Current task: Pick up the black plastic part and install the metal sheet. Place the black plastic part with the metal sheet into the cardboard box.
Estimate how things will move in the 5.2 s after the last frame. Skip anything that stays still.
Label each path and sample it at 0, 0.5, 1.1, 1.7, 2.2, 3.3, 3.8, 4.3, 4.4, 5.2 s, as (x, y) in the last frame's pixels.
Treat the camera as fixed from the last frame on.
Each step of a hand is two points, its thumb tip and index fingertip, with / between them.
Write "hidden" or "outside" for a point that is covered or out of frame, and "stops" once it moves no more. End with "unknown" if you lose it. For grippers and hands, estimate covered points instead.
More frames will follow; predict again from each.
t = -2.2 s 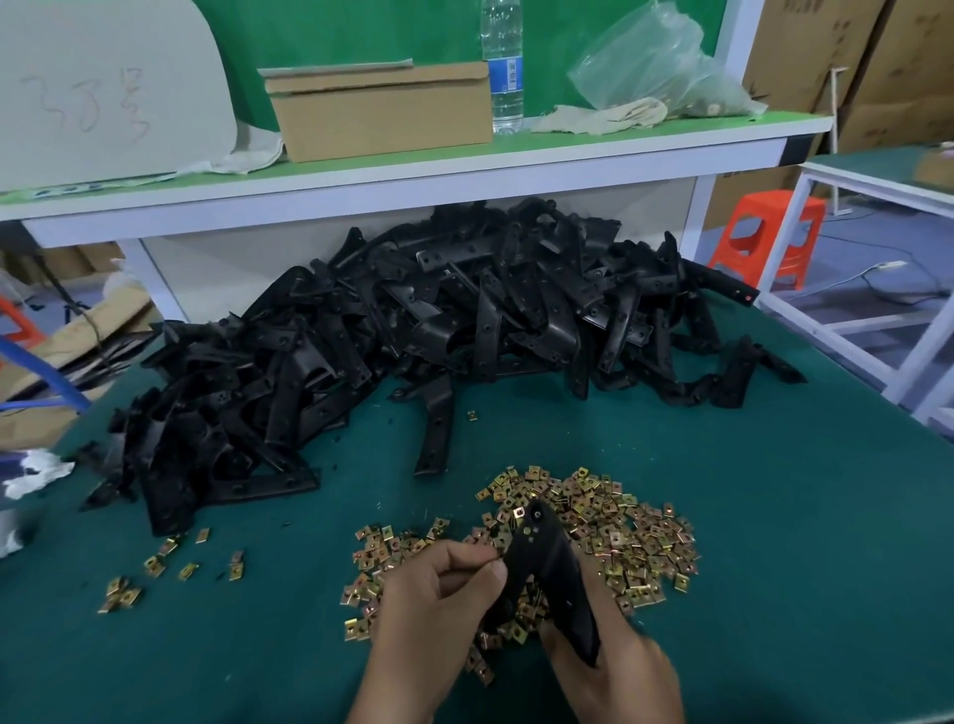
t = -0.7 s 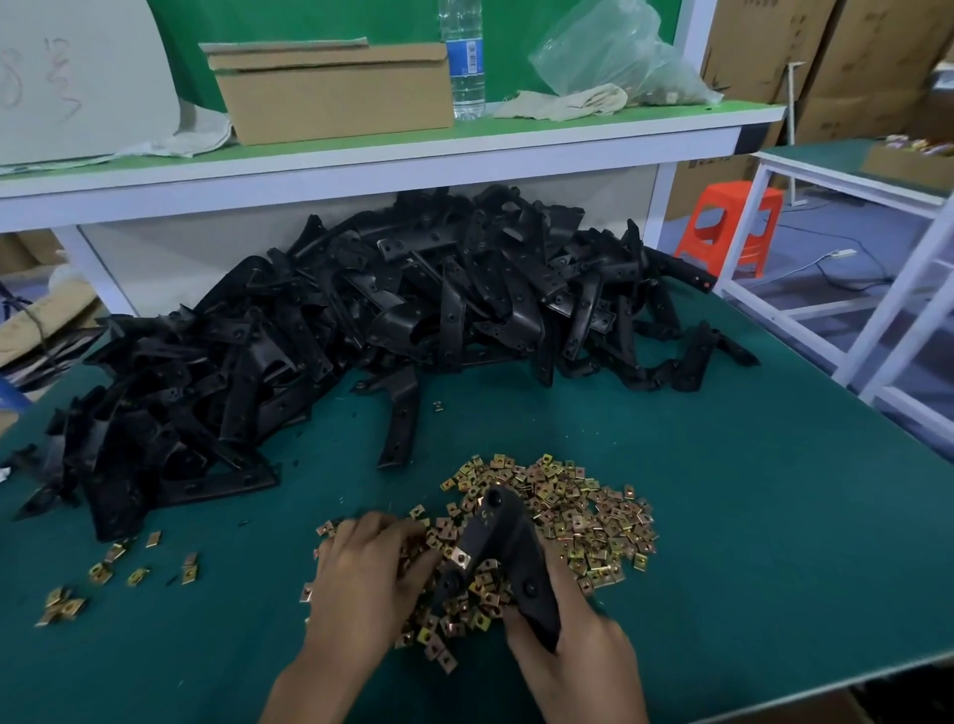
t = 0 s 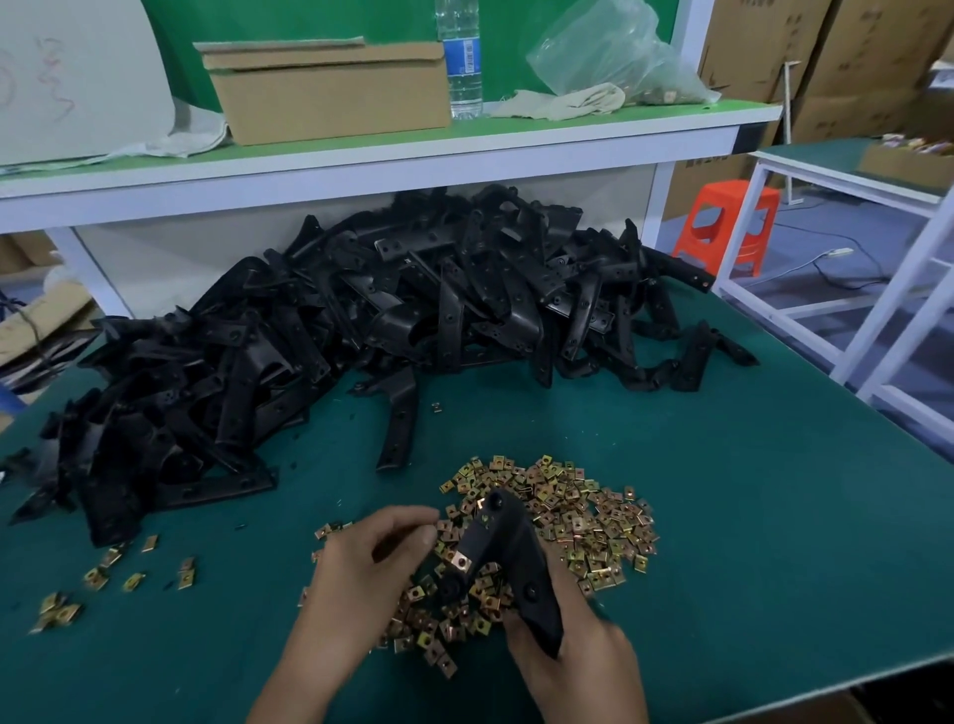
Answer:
black angled plastic part: (516, 558) (515, 562) (514, 559) (515, 558) (522, 558) (540, 555) outside outside outside hidden
small brass metal clip: (461, 561) (458, 566) hidden hidden hidden hidden (847, 716) outside hidden hidden
small brass metal clip: (438, 525) (445, 488) (478, 504) (479, 503) (483, 518) (505, 513) outside outside outside hidden
left hand: (430, 531)/(440, 520) (431, 487)/(442, 486) (470, 508)/(482, 501) (475, 509)/(482, 494) (511, 535)/(484, 506) (524, 558)/(492, 556) outside/(895, 693) outside outside (427, 448)/(377, 433)
right hand: (503, 627)/(525, 524) (501, 625)/(525, 527) (500, 623)/(531, 525) (496, 609)/(542, 512) (495, 625)/(526, 526) (506, 623)/(538, 538) outside outside outside (515, 621)/(519, 589)

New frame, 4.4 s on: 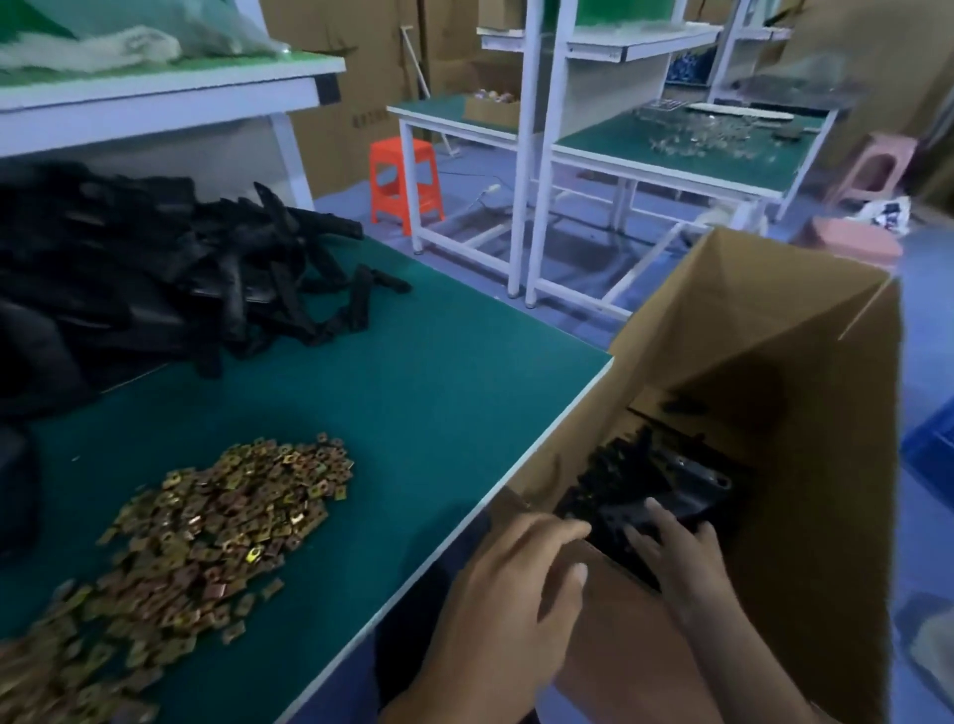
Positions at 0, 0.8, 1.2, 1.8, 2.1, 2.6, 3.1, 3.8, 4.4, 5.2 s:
black angled plastic part: (12, 478) outside (52, 505) (231, 508) (203, 530) (184, 554) (185, 559) (177, 563) (178, 563) (171, 567)
small brass metal clip: hidden hidden hidden hidden (86, 539) (47, 585) (78, 578) (62, 587) (62, 589) (69, 600)
left hand: (586, 562)/(596, 516) (53, 509)/outside (60, 614)/outside (86, 530)/(93, 538) (79, 535)/(87, 525) (42, 593)/(52, 576) (64, 594)/(74, 561) (60, 592)/(63, 570) (62, 593)/(62, 565) (73, 607)/(79, 587)
right hand: (639, 500)/(682, 510) (211, 621)/(197, 589) (179, 625)/(165, 624) (226, 560)/(239, 510) (195, 586)/(210, 528) (192, 606)/(172, 556) (188, 617)/(174, 560) (190, 613)/(160, 572) (191, 613)/(171, 576) (182, 619)/(164, 574)

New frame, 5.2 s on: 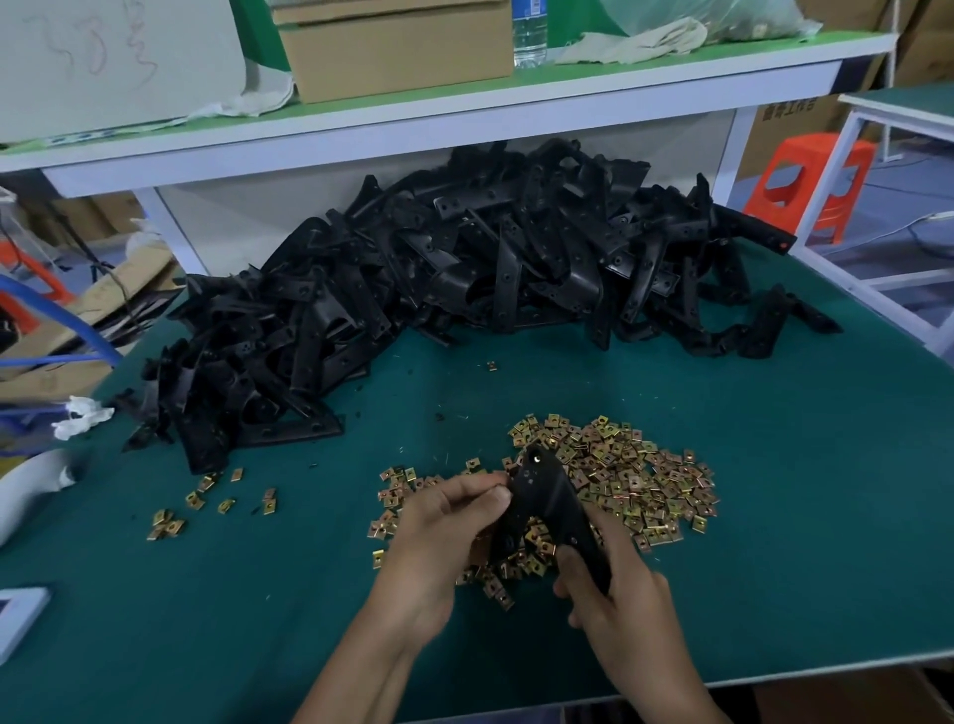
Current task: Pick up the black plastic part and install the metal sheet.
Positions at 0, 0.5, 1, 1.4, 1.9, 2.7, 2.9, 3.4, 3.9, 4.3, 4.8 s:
small brass metal clip: (505, 487) (515, 487) (507, 483) (500, 479) hidden hidden hidden hidden (515, 505) (515, 506) (506, 511)
left hand: (505, 493)/(515, 482) (522, 495)/(522, 471) (514, 484)/(530, 486) (493, 477)/(504, 483) (501, 490)/(518, 502) (494, 491)/(511, 502) (500, 492)/(516, 504) (503, 496)/(519, 508) (487, 470)/(504, 498) (476, 454)/(479, 465) (508, 454)/(514, 445)

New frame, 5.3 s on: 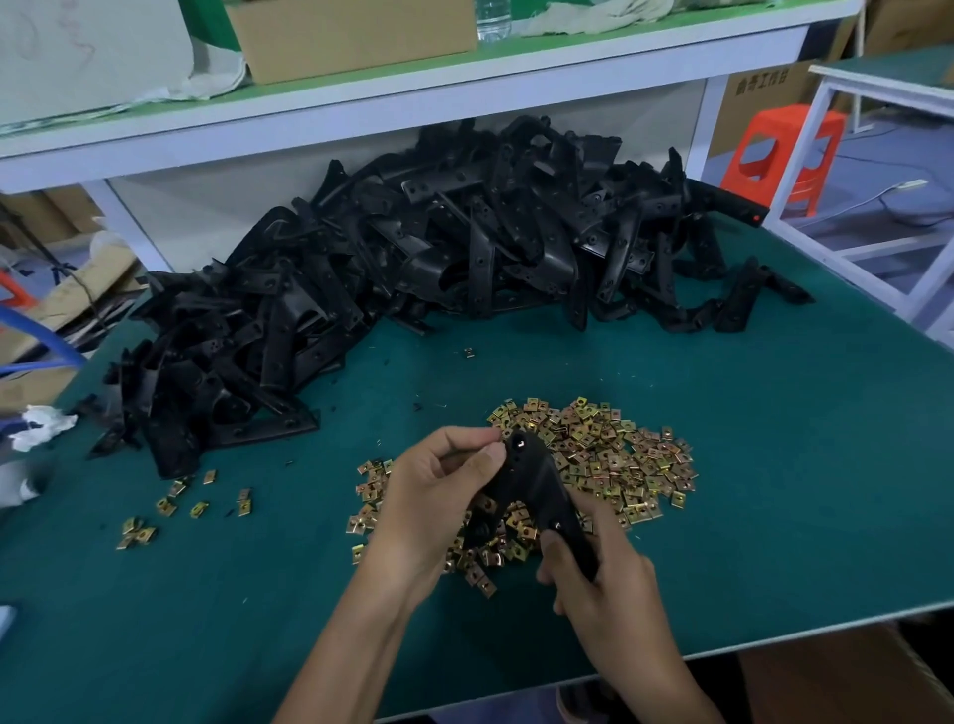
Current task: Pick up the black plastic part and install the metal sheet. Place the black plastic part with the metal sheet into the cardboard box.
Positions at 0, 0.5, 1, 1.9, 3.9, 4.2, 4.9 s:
black angled plastic part: (544, 491) (547, 489) (652, 527) outside hidden hidden hidden
black angled plastic part: (480, 266) (480, 266) (480, 266) hidden (641, 533) (732, 500) (594, 520)
small brass metal clip: (484, 503) (532, 491) (589, 476) outside hidden hidden hidden
small brass metal clip: (504, 442) (505, 456) (631, 449) outside hidden hidden hidden
left hand: (501, 449)/(503, 438) (526, 471)/(505, 446) (621, 490)/(603, 452) outside (525, 457)/(543, 451) (534, 576)/(532, 565) (475, 486)/(484, 484)
right hand: (544, 538)/(552, 499) (544, 538)/(550, 494) (637, 551)/(652, 524) outside (598, 0)/outside (661, 437)/(659, 432) (557, 539)/(574, 487)

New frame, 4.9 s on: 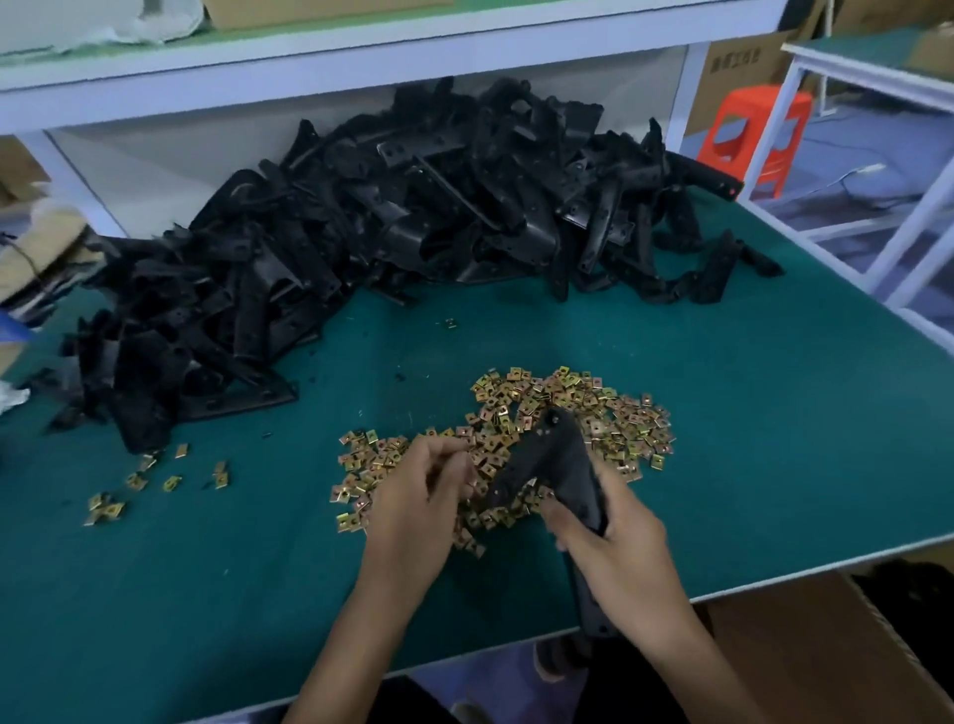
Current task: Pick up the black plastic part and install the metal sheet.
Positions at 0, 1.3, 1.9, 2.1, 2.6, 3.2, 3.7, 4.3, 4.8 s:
black angled plastic part: (574, 485) (547, 478) (551, 477) (551, 477) (549, 477) (548, 476) (546, 479) (554, 477) (681, 556)
small brass metal clip: hidden (473, 468) (486, 472) (485, 471) (485, 474) (483, 474) (484, 477) (594, 485) (702, 494)
small brass metal clip: hidden hidden hidden hidden (467, 411) (466, 417) (494, 416) (517, 431) (767, 508)
left hand: (461, 451)/(470, 449) (468, 470)/(471, 466) (399, 444)/(411, 435) (421, 418)/(423, 402) (461, 415)/(463, 404) (473, 426)/(477, 407) (493, 431)/(496, 410) (521, 442)/(521, 423) (720, 521)/(738, 486)
right hand: (542, 500)/(558, 450) (523, 512)/(527, 437) (525, 513)/(535, 446) (524, 510)/(534, 445) (528, 512)/(530, 442) (528, 510)/(533, 439) (527, 513)/(531, 439) (537, 507)/(546, 438) (707, 583)/(710, 569)

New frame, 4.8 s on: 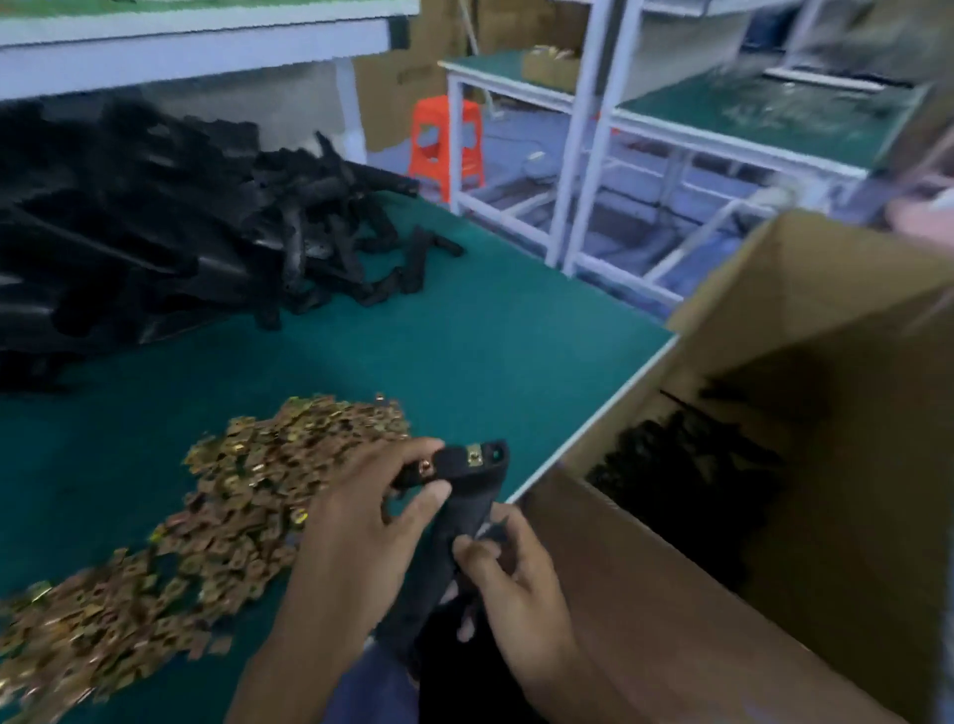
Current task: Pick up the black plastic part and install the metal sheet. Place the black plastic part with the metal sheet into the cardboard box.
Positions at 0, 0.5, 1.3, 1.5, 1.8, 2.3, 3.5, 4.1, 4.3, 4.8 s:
black angled plastic part: (452, 522) (734, 526) hidden hidden hidden hidden hidden hidden hidden hidden
black angled plastic part: outside outside outside outside outside (332, 459) (253, 522) (232, 564) (224, 571) (222, 580)
small brass metal clip: (426, 467) (755, 472) hidden hidden hidden hidden hidden hidden hidden hidden
small brass metal clip: (475, 455) (803, 497) hidden hidden hidden hidden hidden hidden hidden hidden
small brass metal clip: hidden hidden hidden hidden hidden hidden hidden (132, 557) (144, 575) (164, 597)
left hand: (441, 485)/(442, 449) (660, 553)/(662, 463) outside outside outside (351, 613)/(343, 594) (84, 521)/(92, 506) (128, 563)/(130, 549) (137, 590)/(148, 558) (165, 607)/(158, 578)
right hand: (458, 540)/(456, 527) (704, 545)/(697, 550) (294, 552)/(281, 537) (295, 558)/(279, 551) (302, 552)/(290, 547) (271, 504)/(279, 468) (264, 587)/(241, 524) (226, 601)/(261, 572) (228, 593)/(255, 567) (226, 604)/(255, 575)

